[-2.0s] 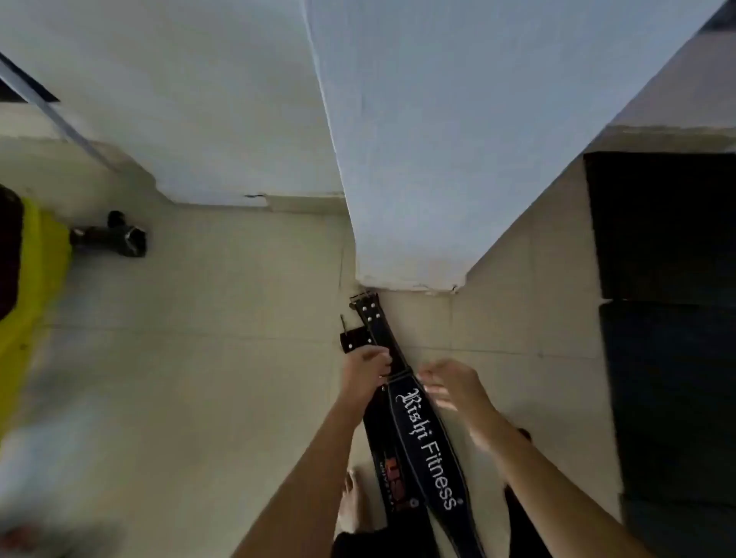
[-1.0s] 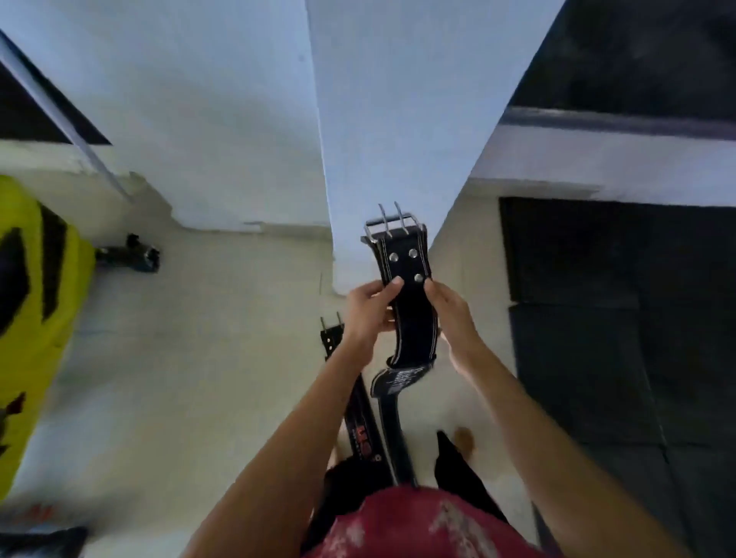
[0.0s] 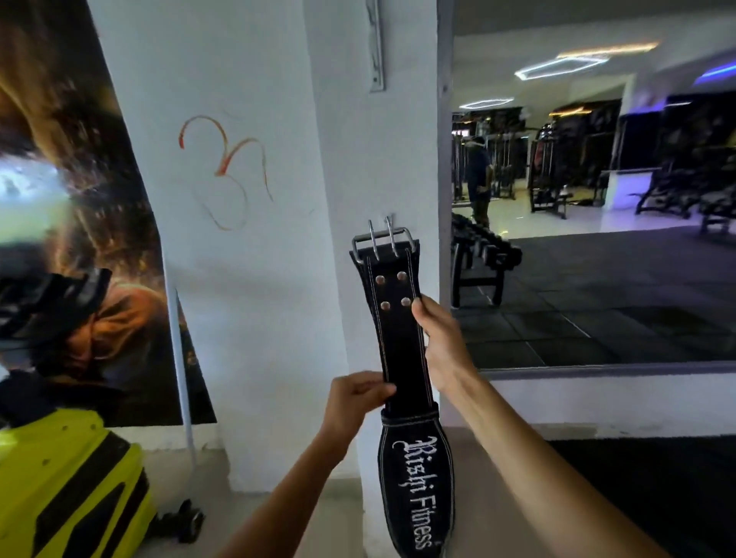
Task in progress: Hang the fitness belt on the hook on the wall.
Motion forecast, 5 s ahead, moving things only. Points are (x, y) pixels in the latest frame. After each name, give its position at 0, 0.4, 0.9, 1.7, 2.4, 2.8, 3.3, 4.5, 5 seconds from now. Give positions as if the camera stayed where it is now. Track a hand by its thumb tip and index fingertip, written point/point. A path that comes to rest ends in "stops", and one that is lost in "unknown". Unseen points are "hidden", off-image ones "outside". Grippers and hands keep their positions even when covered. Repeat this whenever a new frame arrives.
black Rishi Fitness belt: (415, 472) (358, 497) (383, 469) (423, 464) (415, 470) (427, 485) (430, 494) (412, 505) (410, 557)
left hand: (393, 390)/(398, 388) (378, 330)/(381, 315) (390, 313)/(393, 298) (423, 359)/(424, 354) (407, 342)/(419, 342) (411, 417)/(413, 418) (407, 488)/(408, 476) (420, 366)/(425, 362) (419, 397)/(423, 412)
right hand: (408, 302)/(395, 304) (393, 365)/(397, 368) (411, 379)/(409, 375) (436, 291)/(437, 285) (439, 364)/(432, 363) (441, 352)/(436, 351) (444, 365)/(441, 360) (470, 368)/(438, 380) (441, 363)/(431, 365)

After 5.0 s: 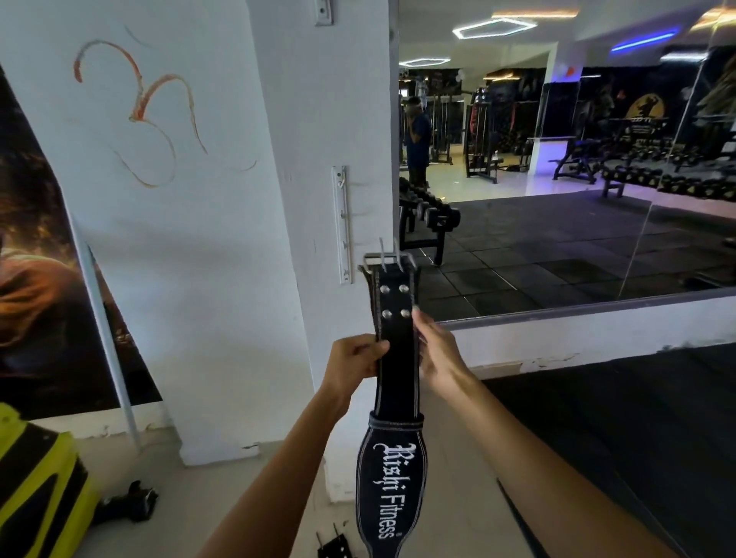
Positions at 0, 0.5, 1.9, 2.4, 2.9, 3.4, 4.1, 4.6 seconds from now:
black Rishi Fitness belt: (391, 477) (401, 466) (381, 396) (350, 200) (337, 114) (365, 123) (351, 146) (377, 242)
left hand: (386, 343)/(391, 355) (381, 283)/(394, 294) (310, 202)/(318, 208) outside/(301, 36) outside outside outside (320, 159)/(317, 140)
right hand: (406, 309)/(395, 313) (413, 264)/(398, 277) (365, 203)/(353, 229) outside/(332, 32) outside outside outside (356, 162)/(354, 156)

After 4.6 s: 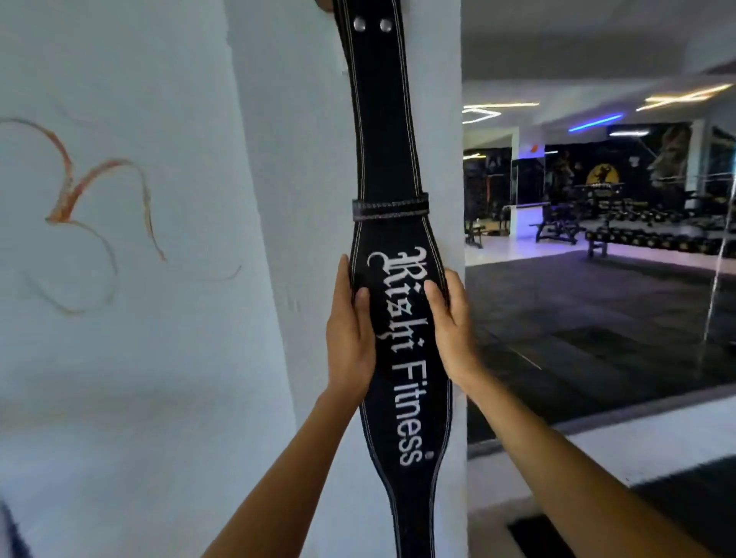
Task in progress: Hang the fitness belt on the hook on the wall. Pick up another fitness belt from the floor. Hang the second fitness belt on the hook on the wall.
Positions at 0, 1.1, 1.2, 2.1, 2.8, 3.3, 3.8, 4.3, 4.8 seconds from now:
left hand: (363, 286)/(354, 252) outside outside outside outside outside outside outside outside
right hand: (425, 284)/(416, 273) outside outside outside outside (558, 552)/outside (564, 543)/outside outside outside

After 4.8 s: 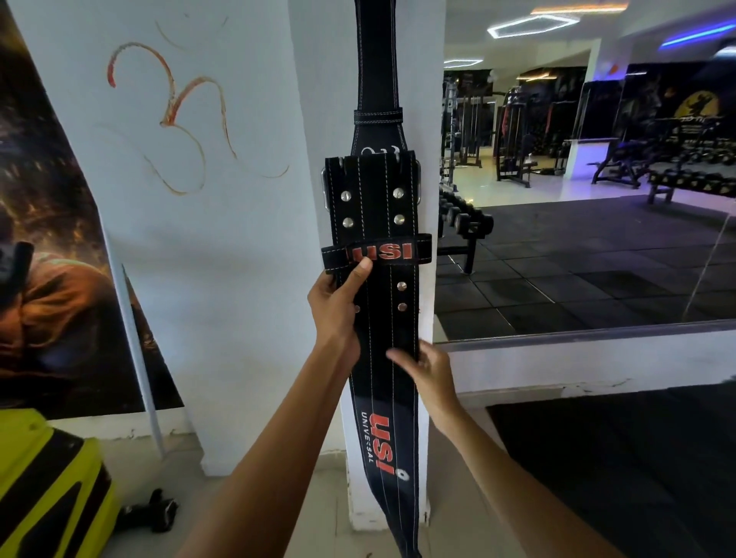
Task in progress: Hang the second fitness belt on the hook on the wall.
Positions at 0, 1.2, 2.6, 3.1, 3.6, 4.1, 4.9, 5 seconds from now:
black belt with red USI logo: (385, 385) (392, 402) (411, 428) (419, 419) (456, 388) (453, 280) (371, 15) (370, 7)
left hand: (370, 265)/(367, 264) (378, 300)/(373, 290) (376, 266)/(396, 261) (386, 248)/(395, 262) (386, 228)/(401, 258) (377, 171)/(396, 201) outside outside
right hand: (388, 353)/(388, 340) (400, 288)/(400, 282) (435, 245)/(411, 246) (442, 233)/(416, 242) (450, 203)/(434, 245) (434, 183)/(430, 188) outside outside

